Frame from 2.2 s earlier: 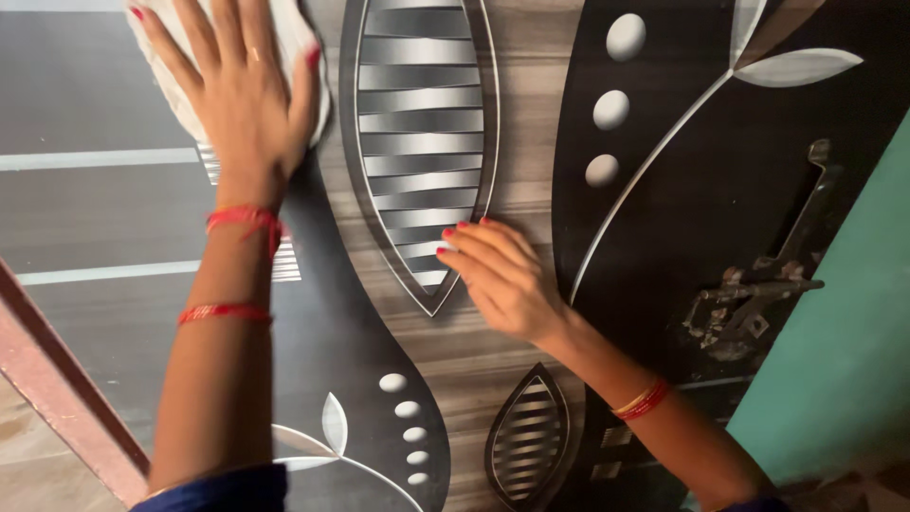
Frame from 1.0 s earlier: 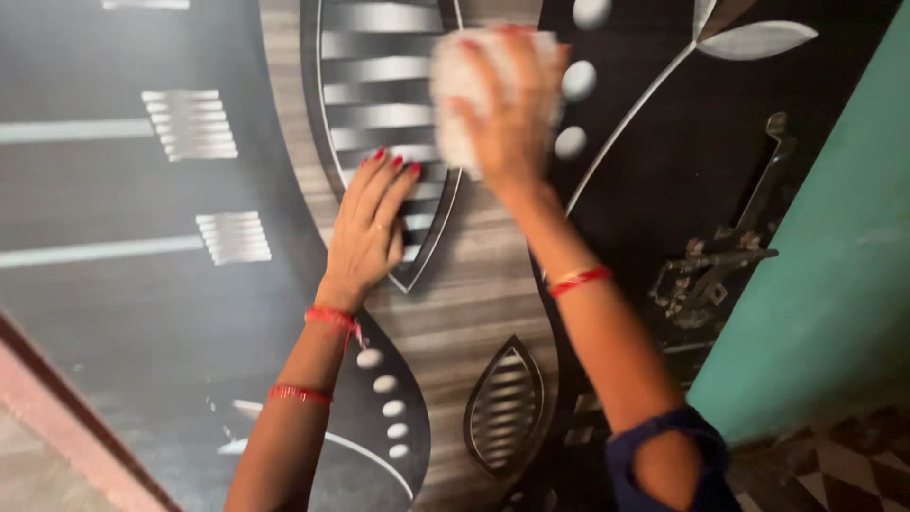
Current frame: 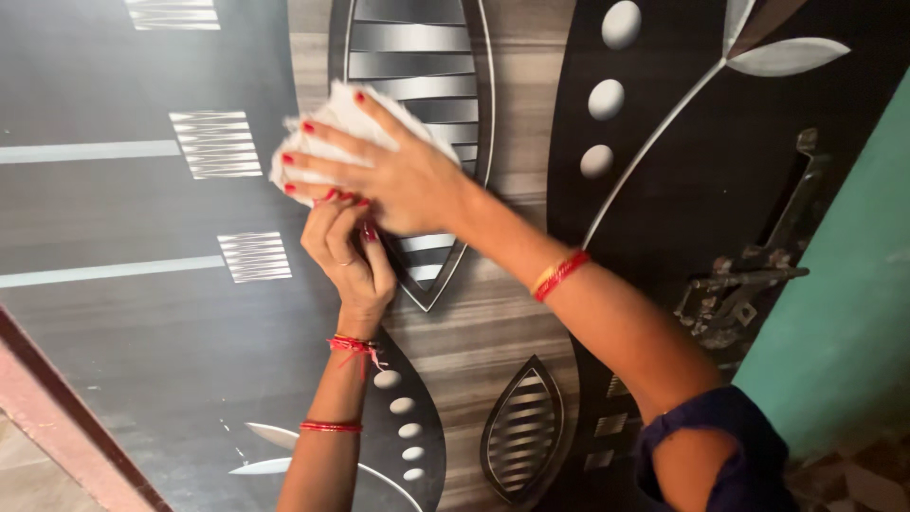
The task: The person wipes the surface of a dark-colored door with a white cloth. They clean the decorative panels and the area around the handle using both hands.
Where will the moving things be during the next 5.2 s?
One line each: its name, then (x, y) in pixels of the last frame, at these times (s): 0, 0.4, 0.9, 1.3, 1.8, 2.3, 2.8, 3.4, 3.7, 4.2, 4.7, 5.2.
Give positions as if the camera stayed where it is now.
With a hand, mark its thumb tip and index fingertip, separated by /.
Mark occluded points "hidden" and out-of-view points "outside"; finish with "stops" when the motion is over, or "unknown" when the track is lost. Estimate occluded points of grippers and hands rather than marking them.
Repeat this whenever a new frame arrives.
white cloth: (358, 145) (316, 187) (495, 212) (467, 304) (351, 200) (162, 153) (372, 329) (369, 153) (374, 154) (406, 160) (268, 59) (258, 118)
left hand: (371, 227)/(365, 203) (340, 229)/(321, 203) (374, 247)/(373, 217) (376, 247)/(374, 218) (375, 241)/(368, 206) (257, 135)/(158, 67) (402, 363)/(432, 320) (439, 201)/(419, 118) (344, 170)/(309, 122) (325, 184)/(308, 137) (303, 181)/(245, 139) (294, 181)/(243, 137)
right hand: (352, 140)/(310, 97) (317, 211)/(268, 186) (457, 242)/(447, 200) (436, 334)/(414, 314) (367, 227)/(355, 163) (373, 246)/(340, 232) (398, 245)/(372, 224) (424, 201)/(414, 186) (336, 175)/(319, 136) (363, 191)/(347, 125) (214, 129)/(177, 43) (246, 137)/(188, 87)

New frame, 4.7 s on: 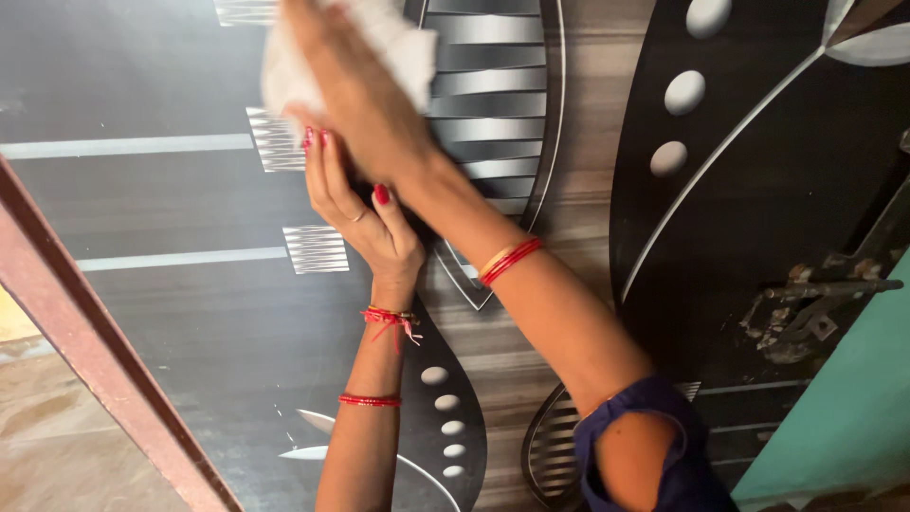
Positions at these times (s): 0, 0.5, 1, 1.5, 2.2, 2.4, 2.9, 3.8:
white cloth: (348, 60) (336, 120) (554, 110) (554, 232) (428, 129) (327, 171) (416, 221) (665, 246)
left hand: (377, 185)/(323, 142) (369, 186)/(321, 140) (432, 215)/(446, 162) (435, 216)/(449, 169) (398, 220)/(387, 174) (339, 250)/(315, 211) (392, 325)/(369, 293) (610, 316)/(616, 278)
right hand: (293, 132)/(264, 45) (322, 139)/(272, 90) (502, 130)/(505, 63) (519, 238)/(518, 185) (401, 170)/(392, 94) (327, 217)/(268, 175) (401, 255)/(368, 213) (620, 257)/(651, 203)

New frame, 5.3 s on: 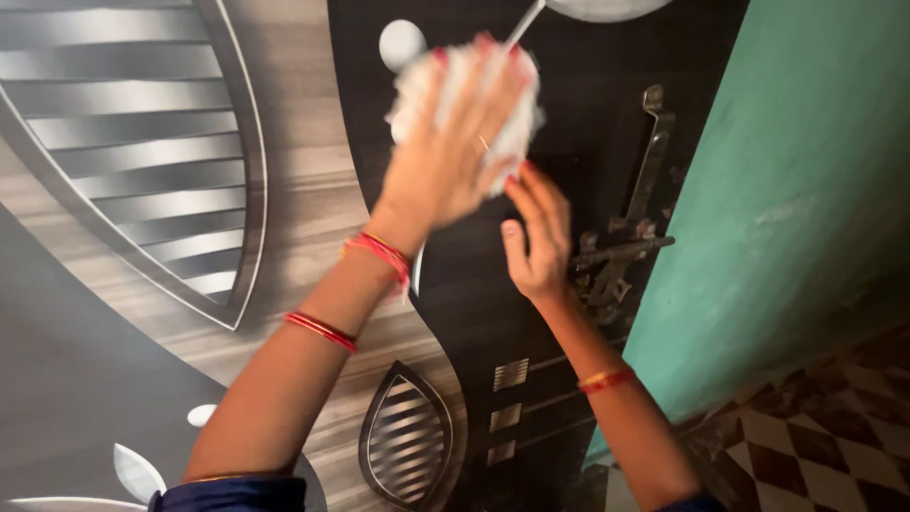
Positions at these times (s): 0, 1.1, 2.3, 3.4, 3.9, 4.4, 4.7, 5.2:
white cloth: (466, 117) (617, 159) (539, 273) (419, 300) (356, 286) outside outside (208, 372)
left hand: (509, 159)/(521, 69) (579, 203)/(607, 153) (503, 332)/(509, 283) (385, 368)/(376, 321) (331, 376)/(304, 315) (14, 409)/outside (31, 447)/outside (258, 448)/(191, 415)
right hand: (513, 217)/(515, 180) (570, 169)/(635, 126) (495, 288)/(540, 250) (376, 324)/(384, 290) (321, 316)/(311, 277) outside outside (177, 427)/(132, 398)

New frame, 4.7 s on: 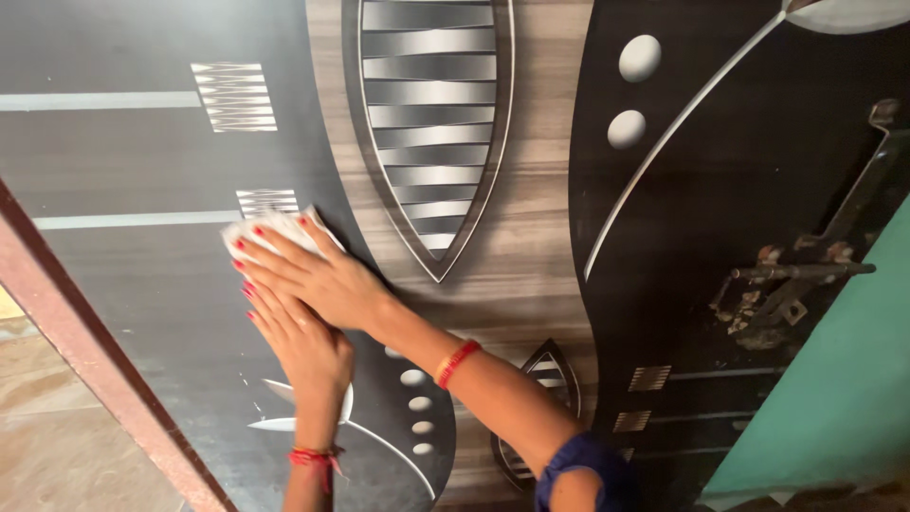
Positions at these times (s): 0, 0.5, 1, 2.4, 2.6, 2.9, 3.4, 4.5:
white cloth: (280, 242) (436, 300) (663, 241) (403, 34) (338, 41) (262, 51) (278, 166) (139, 14)
left hand: (326, 323)/(274, 280) (457, 371)/(418, 330) (616, 334)/(620, 263) (395, 172)/(352, 68) (358, 129)/(290, 15) (341, 193)/(253, 123) (321, 208)/(274, 158) outside
right hand: (280, 292)/(238, 261) (414, 336)/(393, 305) (609, 256)/(634, 223) (355, 74)/(341, 6) (320, 43)/(305, 1) (257, 130)/(204, 73) (292, 188)/(258, 160) (499, 150)/(471, 123)

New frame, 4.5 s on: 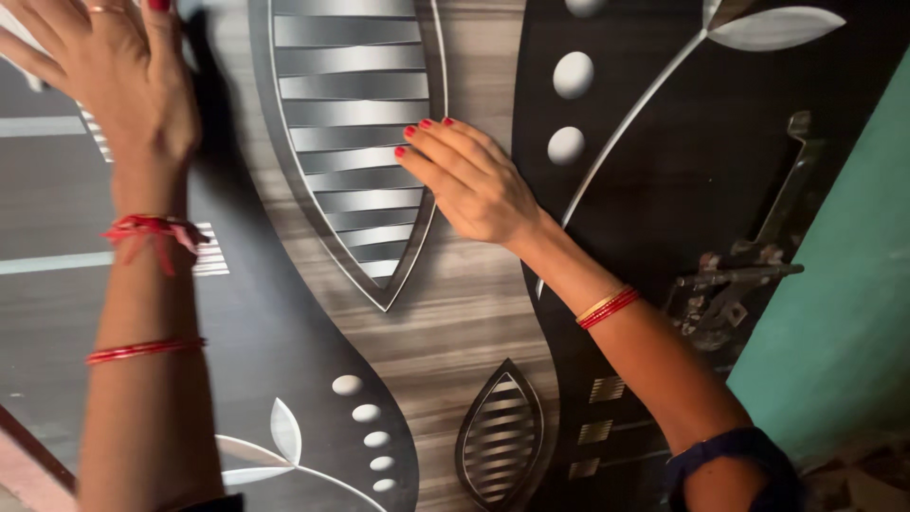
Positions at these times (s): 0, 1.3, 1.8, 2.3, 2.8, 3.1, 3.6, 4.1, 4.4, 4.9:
white cloth: (31, 40) (634, 147) (493, 43) (704, 120) (557, 195) (555, 97) (561, 303) (519, 181) (501, 182) (244, 158)
left hand: outside (495, 209)/(517, 169) (480, 205)/(492, 164) (521, 237)/(543, 198) (543, 243)/(563, 201) (540, 239)/(555, 198) (543, 241)/(558, 204) (532, 247)/(547, 211) (559, 245)/(534, 177) (309, 169)/(242, 113)
right hand: (430, 170)/(400, 145) (567, 175)/(624, 120) (458, 73)/(461, 13) (659, 139)/(699, 85) (528, 253)/(520, 194) (508, 141)/(510, 83) (540, 315)/(552, 272) (489, 241)/(488, 187) (491, 226)/(502, 166) (515, 223)/(502, 188)

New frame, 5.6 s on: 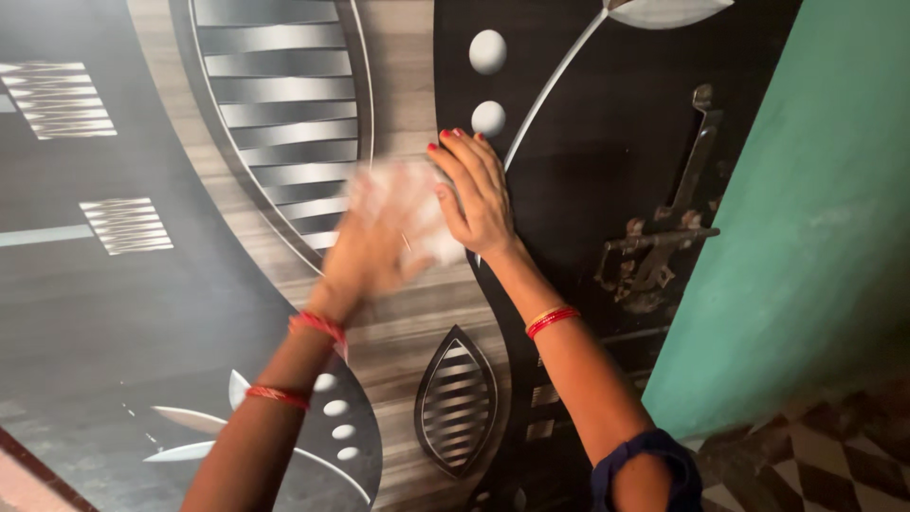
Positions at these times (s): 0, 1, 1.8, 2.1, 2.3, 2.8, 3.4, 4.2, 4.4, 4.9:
white cloth: (408, 213) hidden (628, 15) (680, 122) (684, 121) (551, 133) (662, 136) (513, 192) (504, 194) (497, 192)
right hand: (441, 180)/(434, 147) (475, 164)/(477, 125) (624, 80)/(635, 31) (664, 172)/(690, 133) (670, 174)/(695, 136) (663, 175)/(682, 148) (670, 177)/(691, 149) (632, 167)/(650, 140) (543, 187)/(556, 153) (524, 182)/(535, 172)

